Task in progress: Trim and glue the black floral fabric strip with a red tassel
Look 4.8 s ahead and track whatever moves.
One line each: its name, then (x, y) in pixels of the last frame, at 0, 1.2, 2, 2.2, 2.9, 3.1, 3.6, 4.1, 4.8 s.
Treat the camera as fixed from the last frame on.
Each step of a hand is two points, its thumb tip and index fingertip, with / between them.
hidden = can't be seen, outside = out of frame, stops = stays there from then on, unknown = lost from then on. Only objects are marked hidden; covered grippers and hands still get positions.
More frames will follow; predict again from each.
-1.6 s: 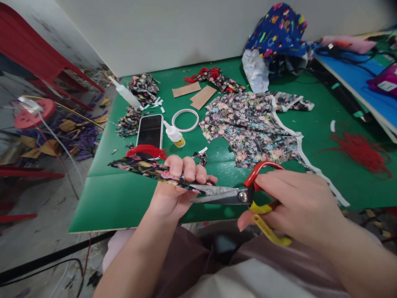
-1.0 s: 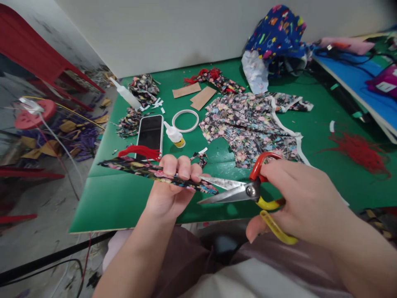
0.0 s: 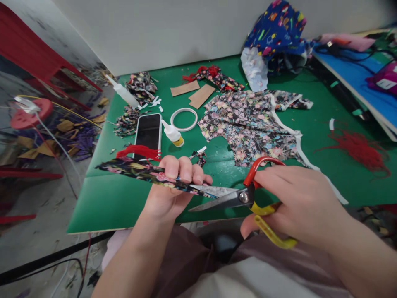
black floral fabric strip with red tassel: (153, 175) (154, 173) (156, 171) (156, 170) (155, 170) (155, 170) (157, 174) (160, 179) (163, 181)
scissors with red and yellow handles: (244, 196) (242, 195) (241, 195) (241, 195) (240, 195) (240, 195) (257, 185) (241, 196) (240, 200)
left hand: (184, 181)/(168, 181) (186, 176)/(172, 181) (188, 177)/(174, 177) (188, 177)/(173, 177) (186, 172)/(173, 177) (184, 168)/(172, 177) (185, 183)/(171, 179) (190, 179)/(178, 187) (192, 179)/(181, 188)
right hand: (239, 208)/(265, 197) (237, 217)/(261, 196) (247, 197)/(263, 195) (244, 199)/(261, 195) (241, 202)/(266, 202) (239, 203)/(267, 201) (250, 197)/(265, 191) (235, 238)/(260, 197) (234, 248)/(259, 205)

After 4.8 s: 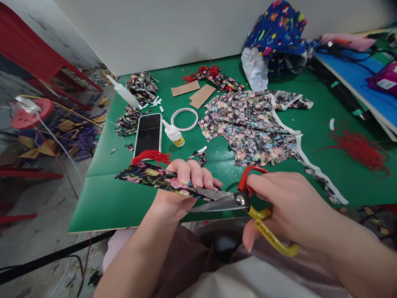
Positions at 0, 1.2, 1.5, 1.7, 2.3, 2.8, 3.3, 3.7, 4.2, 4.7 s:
left hand: (194, 178)/(183, 187) (195, 180)/(183, 190) (192, 179)/(182, 188) (190, 181)/(181, 186) (188, 177)/(181, 188) (187, 178)/(181, 188) (189, 176)/(181, 187) (191, 186)/(182, 191) (184, 186)/(179, 191) (188, 185)/(178, 190)
right hand: (234, 247)/(260, 204) (237, 247)/(258, 202) (239, 224)/(260, 204) (239, 223)/(259, 203) (233, 240)/(265, 206) (233, 225)/(266, 210) (248, 213)/(259, 203) (245, 211)/(260, 203) (236, 241)/(258, 200) (237, 249)/(258, 200)

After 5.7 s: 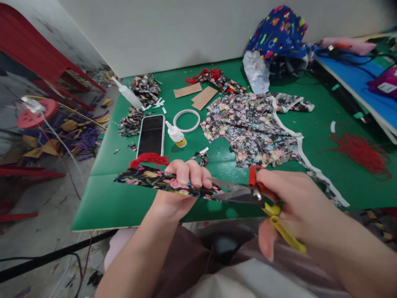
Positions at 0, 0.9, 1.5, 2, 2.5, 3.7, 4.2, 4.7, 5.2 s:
black floral fabric strip with red tassel: (166, 182) (171, 183) (178, 187) (178, 186) (177, 187) (208, 206) (229, 182) (207, 168) (200, 169)
scissors with red and yellow handles: (256, 195) (245, 201) (242, 202) (241, 204) (240, 204) (266, 164) (263, 156) (254, 164) (237, 169)
left hand: (193, 180)/(183, 188) (193, 188)/(188, 189) (195, 177)/(189, 198) (194, 188)/(192, 197) (197, 187)/(190, 198) (214, 200)/(216, 201) (202, 168)/(207, 151) (201, 172)/(200, 171) (197, 172)/(194, 166)
right hand: (251, 205)/(266, 203) (248, 211)/(262, 202) (244, 269)/(257, 204) (240, 258)/(253, 203) (238, 252)/(254, 204) (247, 187)/(255, 184) (236, 182)/(252, 175) (237, 192)/(256, 165) (244, 188)/(247, 168)

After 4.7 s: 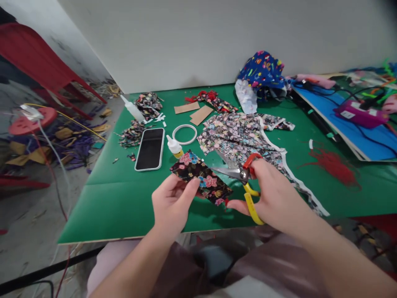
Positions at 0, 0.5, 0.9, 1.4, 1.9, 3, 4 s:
black floral fabric strip with red tassel: (202, 178) (196, 178) (196, 178) (198, 178) (199, 179) (185, 200) (185, 207)
scissors with red and yellow handles: (243, 175) (228, 179) (225, 180) (226, 178) (226, 179) (248, 187) (238, 198)
left hand: (197, 181)/(196, 180) (193, 181)/(191, 176) (193, 180)/(193, 174) (194, 181)/(195, 176) (193, 182)/(195, 176) (198, 180)/(204, 173) (204, 193)/(220, 193)
right hand: (228, 200)/(244, 176) (234, 197)/(237, 178) (232, 198)/(236, 181) (233, 199)/(239, 185) (234, 200)/(238, 185) (246, 197)/(254, 178) (243, 201)/(249, 182)

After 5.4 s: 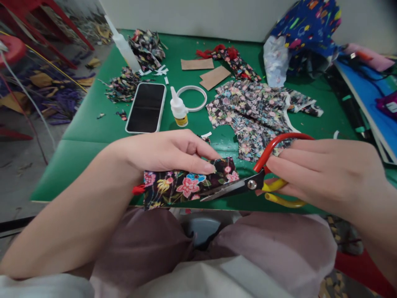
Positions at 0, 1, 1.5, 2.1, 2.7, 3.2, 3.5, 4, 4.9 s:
black floral fabric strip with red tassel: (187, 184) (190, 181) (191, 183) (191, 184) (193, 186) (189, 180) (180, 181) (181, 184) (184, 184)
scissors with red and yellow handles: (252, 185) (248, 181) (242, 184) (242, 187) (243, 188) (266, 169) (260, 177) (250, 180) (246, 183)
left hand: (213, 171)/(226, 178) (214, 168)/(222, 175) (215, 170)/(223, 179) (213, 173)/(221, 181) (216, 174)/(224, 183) (211, 169)/(221, 176) (203, 168)/(215, 175) (205, 171)/(218, 177) (209, 173)/(220, 181)
right hand: (270, 176)/(275, 172) (251, 196)/(266, 171) (245, 193)/(260, 173) (250, 186)/(268, 178) (253, 187)/(269, 180) (250, 191)/(272, 170) (254, 186)/(272, 169) (255, 180)/(265, 171) (250, 186)/(261, 174)

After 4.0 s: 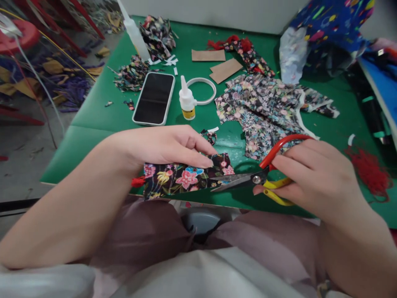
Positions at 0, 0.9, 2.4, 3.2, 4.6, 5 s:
scissors with red and yellow handles: (257, 179) (252, 182) (251, 184) (277, 174) (263, 182) (264, 182)
right hand: (262, 179)/(274, 171) (256, 184)/(269, 173) (254, 185)/(269, 177) (265, 192)/(281, 164) (270, 182)/(278, 169) (274, 177)/(280, 170)

